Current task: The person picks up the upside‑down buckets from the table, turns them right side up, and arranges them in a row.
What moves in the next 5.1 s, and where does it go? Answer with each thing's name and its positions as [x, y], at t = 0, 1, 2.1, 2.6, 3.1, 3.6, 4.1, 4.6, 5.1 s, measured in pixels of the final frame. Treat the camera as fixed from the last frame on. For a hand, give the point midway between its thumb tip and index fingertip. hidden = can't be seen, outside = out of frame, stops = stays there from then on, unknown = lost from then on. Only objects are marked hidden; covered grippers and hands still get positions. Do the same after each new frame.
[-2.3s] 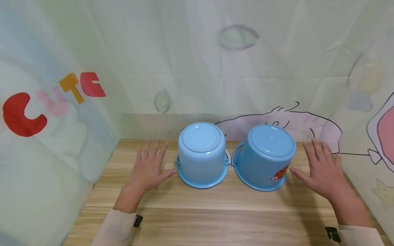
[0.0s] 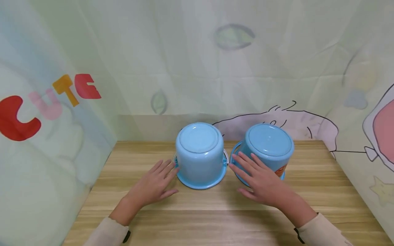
right hand: [225, 176] [217, 179] [214, 179] stops

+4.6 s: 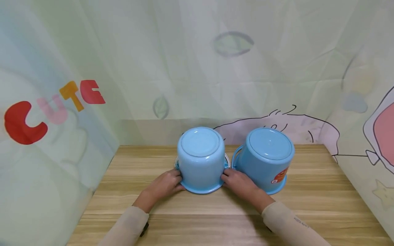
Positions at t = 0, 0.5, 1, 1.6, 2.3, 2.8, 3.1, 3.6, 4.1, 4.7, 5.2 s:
light blue bucket with white handle: [201, 160] [201, 159] [200, 154] [202, 150] [203, 141] [204, 134] [206, 130] [208, 123] [207, 125] [208, 131] [209, 138]
left hand: [176, 186] [175, 184] [172, 175] [169, 172] [169, 164] [169, 160] [170, 156] [170, 150] [170, 147] [170, 141] [172, 139]
right hand: [214, 180] [214, 181] [216, 177] [219, 171] [223, 164] [225, 160] [229, 157] [233, 151] [234, 147] [234, 143] [234, 140]

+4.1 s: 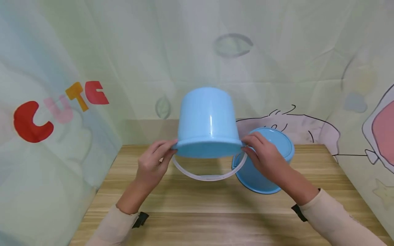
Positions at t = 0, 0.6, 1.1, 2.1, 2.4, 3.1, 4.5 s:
light blue bucket with white handle: [207, 124] [208, 130] [209, 137] [211, 144] [211, 146] [210, 147] [209, 156]
left hand: [171, 145] [171, 139] [173, 138] [175, 132] [176, 129] [177, 127] [177, 132]
right hand: [234, 146] [234, 142] [234, 139] [233, 131] [233, 127] [230, 124] [224, 132]

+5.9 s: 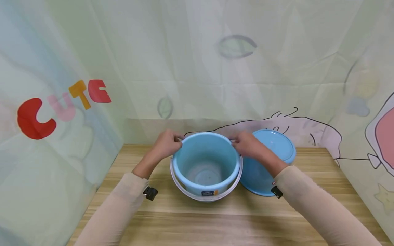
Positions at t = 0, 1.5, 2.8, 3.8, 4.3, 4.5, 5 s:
light blue bucket with white handle: [206, 166] [206, 166] [206, 156] [203, 150] stops
left hand: [176, 142] [172, 149] [173, 141] [172, 135] [172, 134] [171, 134] [172, 130]
right hand: [221, 141] [226, 156] [224, 143] [221, 137] [220, 136] [220, 135] [232, 134]

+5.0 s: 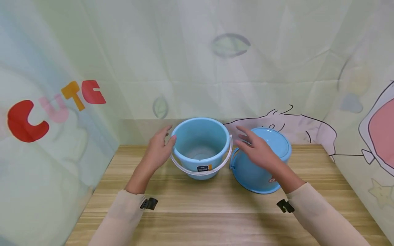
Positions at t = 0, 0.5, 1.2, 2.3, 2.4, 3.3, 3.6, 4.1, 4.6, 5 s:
left hand: [168, 130] [187, 135] [215, 155] [236, 184] [235, 185] [229, 182] [229, 182] [231, 181] stops
right hand: [228, 133] [246, 140] [272, 151] [282, 172] [281, 174] [275, 179] [274, 178] stops

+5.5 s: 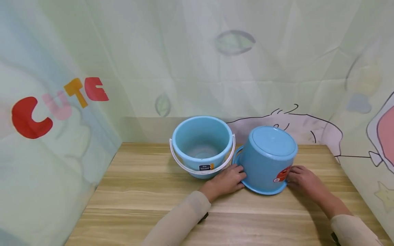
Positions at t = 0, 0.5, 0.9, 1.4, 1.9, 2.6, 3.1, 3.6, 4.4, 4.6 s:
blue bucket with red sticker: [267, 160] [269, 158] [270, 157] [274, 155] [278, 147] [281, 133] [282, 124] [283, 119] [281, 118] [281, 121]
left hand: [236, 181] [235, 178] [235, 177] [238, 176] [240, 170] [239, 156] [240, 152] [240, 147] [240, 142] [240, 141]
right hand: [276, 179] [279, 180] [281, 181] [289, 180] [290, 173] [301, 162] [309, 154] [312, 150] [315, 144] [315, 144]

